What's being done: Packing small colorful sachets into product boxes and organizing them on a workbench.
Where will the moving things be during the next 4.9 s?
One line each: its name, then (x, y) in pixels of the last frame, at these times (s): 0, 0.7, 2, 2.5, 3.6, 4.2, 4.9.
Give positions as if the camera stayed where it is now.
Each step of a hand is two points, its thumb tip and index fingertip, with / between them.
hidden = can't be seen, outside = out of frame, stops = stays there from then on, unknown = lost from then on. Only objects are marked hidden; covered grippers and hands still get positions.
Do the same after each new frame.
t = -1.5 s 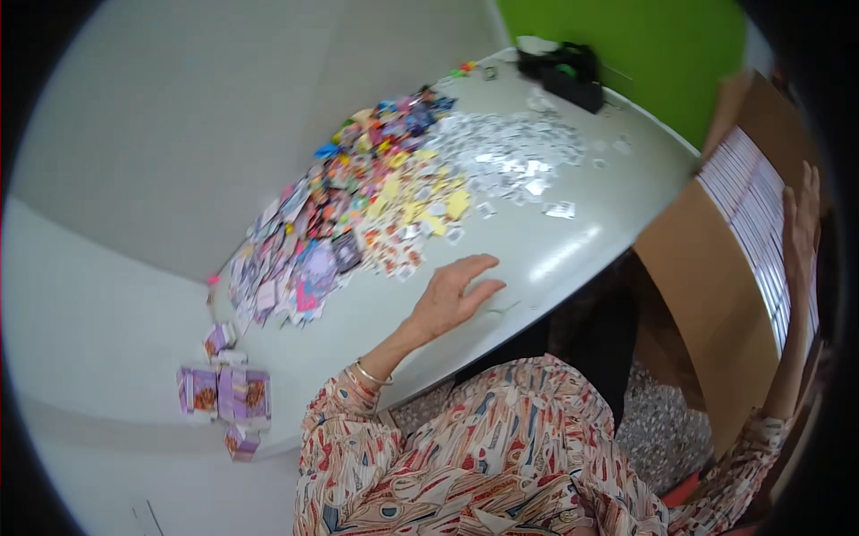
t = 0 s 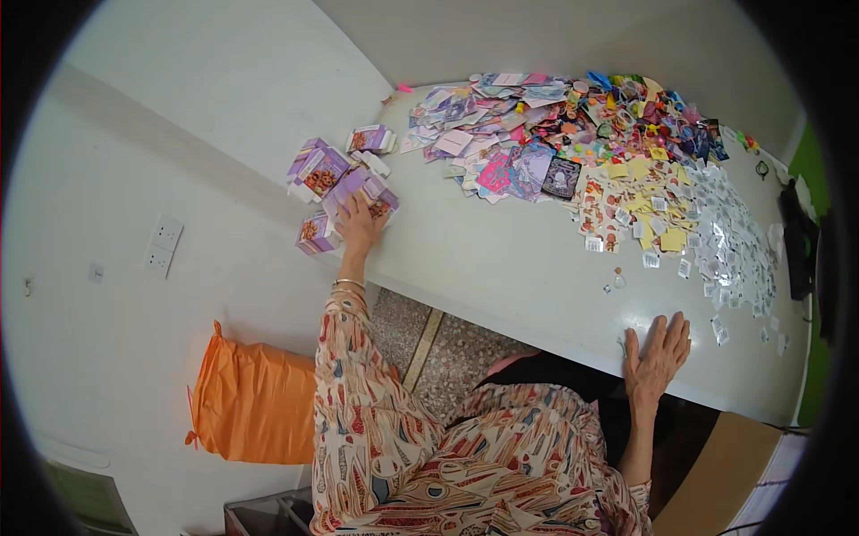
stack of flat purple product boxes: (362, 198) (593, 259) (607, 270) (625, 286) (606, 255) (603, 258) (601, 252)
left hand: (386, 219)/(359, 193) (557, 263)/(558, 227) (565, 258)/(559, 254) (558, 248)/(562, 254) (556, 264)/(557, 271) (564, 256)/(567, 261) (553, 234)/(564, 249)
right hand: (637, 333)/(665, 318) (561, 309)/(592, 269) (566, 292)/(611, 267) (554, 266)/(597, 235) (563, 277)/(598, 260) (572, 281)/(613, 250) (569, 280)/(608, 260)

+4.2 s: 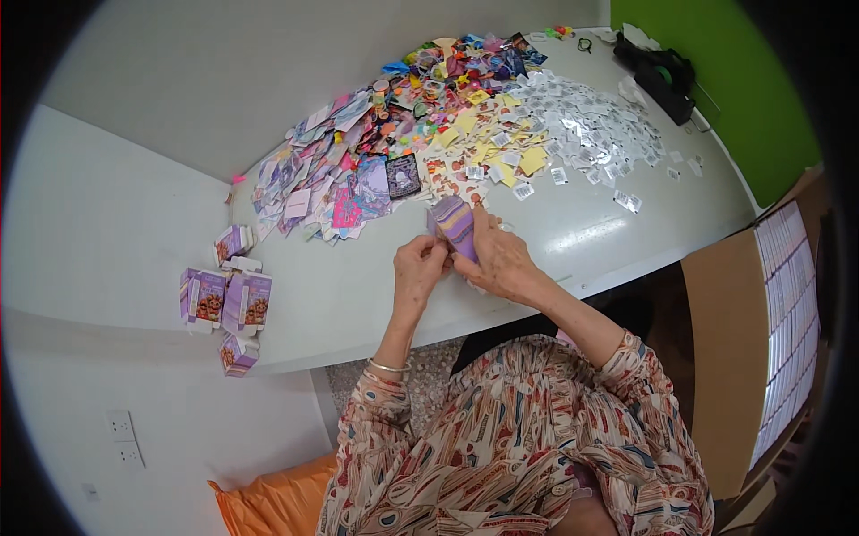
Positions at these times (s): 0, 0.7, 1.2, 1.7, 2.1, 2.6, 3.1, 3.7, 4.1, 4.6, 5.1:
stack of flat purple product boxes: (455, 229) (451, 227) (435, 234) (436, 236) (445, 239) (444, 226) (442, 234) (383, 227) (386, 240) (393, 228) (363, 222)
left hand: (440, 244)/(447, 246) (416, 232)/(435, 238) (397, 163)/(404, 152) (444, 174)/(426, 143) (446, 202)/(445, 156) (479, 291)/(483, 250) (412, 254)/(419, 240) (363, 220)/(367, 209) (355, 232)/(365, 217) (355, 223)/(370, 206) (330, 216)/(341, 200)
right hand: (459, 260)/(479, 208) (457, 260)/(480, 220) (457, 262)/(468, 225) (458, 260)/(465, 227) (463, 263)/(472, 222) (460, 249)/(482, 203) (462, 242)/(473, 217) (448, 303)/(454, 292) (453, 295)/(468, 296) (432, 316)/(430, 301) (445, 364)/(448, 345)

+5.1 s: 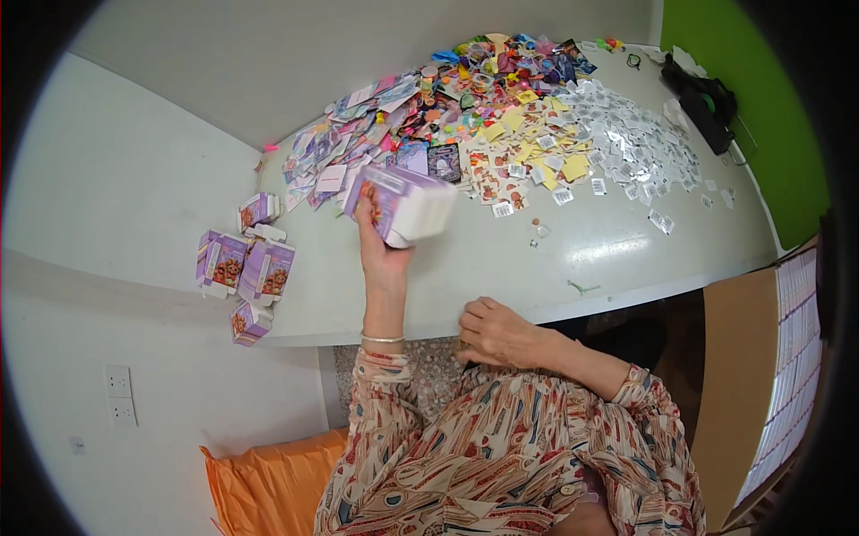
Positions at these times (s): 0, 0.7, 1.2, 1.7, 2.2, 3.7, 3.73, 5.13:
stack of flat purple product boxes: (399, 204) (417, 230) (446, 242) (446, 242) (448, 245) (433, 244) stops
left hand: (366, 194)/(379, 179) (421, 218)/(407, 204) (437, 265)/(469, 248) (444, 263)/(416, 206) (444, 265)/(422, 201) (426, 248)/(398, 221) (418, 242)/(393, 220) (395, 225)/(401, 230)
right hand: (463, 358)/(469, 339) (450, 375)/(443, 346) (496, 263)/(503, 238) (467, 246)/(473, 237) (446, 244)/(479, 225) (446, 230)/(438, 233) (445, 230)/(437, 232) (427, 236)/(454, 222)

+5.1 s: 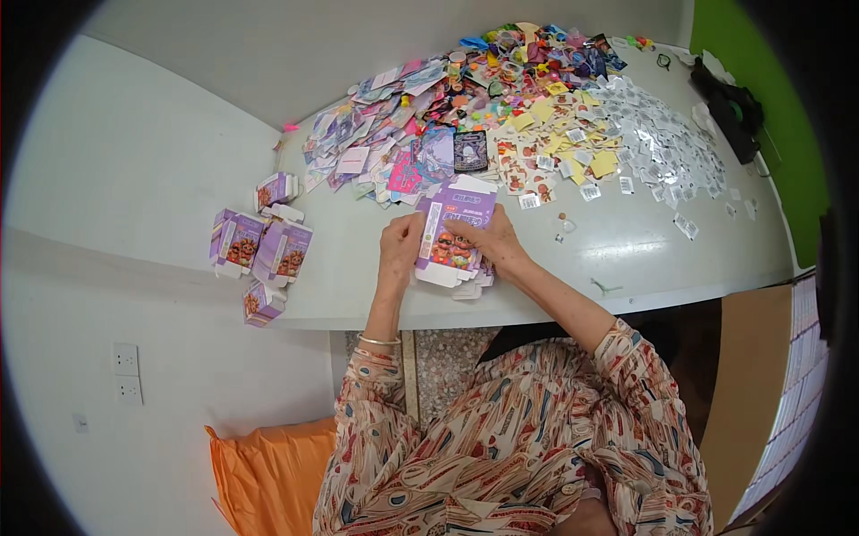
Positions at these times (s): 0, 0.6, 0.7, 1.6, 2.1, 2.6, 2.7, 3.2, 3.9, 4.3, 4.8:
stack of flat purple product boxes: (454, 236) (419, 227) (411, 225) (402, 222) (412, 235) (436, 224) (430, 222) (449, 213) (455, 212) (453, 210) (462, 214)
purple doll-print product box: hidden hidden hidden hidden hidden hidden hidden (478, 218) (492, 216) (502, 214) (554, 208)
left hand: (416, 212)/(423, 217) (418, 220)/(396, 198) (400, 219)/(382, 197) (400, 252)/(379, 200) (400, 253)/(398, 189) (417, 218)/(400, 210) (428, 219)/(412, 198) (450, 213)/(404, 169) (489, 245)/(468, 216) (488, 247)/(482, 221) (533, 260)/(530, 250)
right hand: (450, 225)/(477, 212) (441, 182)/(428, 210) (439, 186)/(423, 212) (431, 194)/(454, 179) (435, 266)/(446, 217) (452, 247)/(447, 231) (449, 251)/(447, 235) (485, 241)/(500, 237) (508, 245)/(506, 241) (508, 239)/(504, 242) (530, 227)/(548, 212)

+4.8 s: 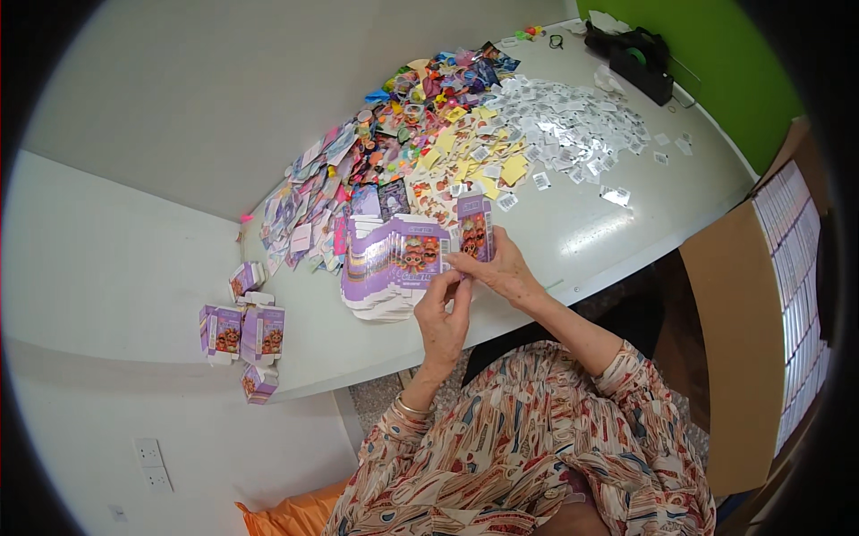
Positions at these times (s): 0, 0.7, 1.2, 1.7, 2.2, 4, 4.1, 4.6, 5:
stack of flat purple product boxes: (392, 264) (392, 264) (392, 264) (392, 264) (388, 265) (420, 299) (414, 293) (404, 262) (401, 286)
purple doll-print product box: (474, 230) (487, 246) (475, 249) (492, 262) (425, 244) hidden hidden hidden hidden
left hand: (467, 285)/(461, 276) (458, 261)/(444, 236) (465, 264)/(456, 234) (468, 267)/(449, 226) (356, 264)/(342, 254) (387, 314)/(403, 295) (380, 296)/(403, 288) (369, 268)/(365, 253) (342, 236)/(344, 218)
right hand: (454, 256)/(475, 235) (476, 280)/(485, 236) (474, 283)/(487, 242) (493, 257)/(471, 272) (427, 270)/(443, 237) (437, 228)/(433, 273) (424, 285)/(423, 294) (414, 262)/(418, 260) (414, 285)/(416, 272)

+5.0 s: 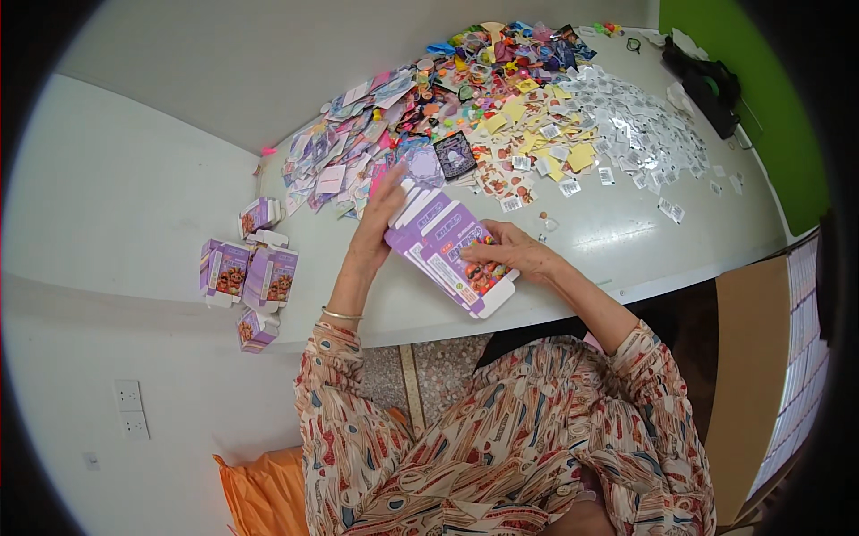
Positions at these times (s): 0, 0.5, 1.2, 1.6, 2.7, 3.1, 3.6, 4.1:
stack of flat purple product boxes: (450, 251) (422, 231) (428, 259) (442, 233) (415, 235) (414, 232) (425, 234) (425, 234)
purple doll-print product box: hidden hidden hidden hidden (454, 223) (464, 218) (508, 220) (556, 242)
left hand: (393, 184)/(391, 165) (419, 264)/(366, 195) (441, 291)/(398, 223) (435, 263)/(411, 224) (452, 247)/(430, 212) (457, 243)/(448, 219) (506, 255)/(504, 245) (541, 248)/(528, 204)
right hand: (463, 252)/(461, 238) (449, 256)/(445, 205) (460, 277)/(437, 227) (480, 245)/(459, 171) (463, 237)/(468, 227) (470, 230)/(469, 233) (495, 231)/(504, 220) (545, 266)/(557, 230)

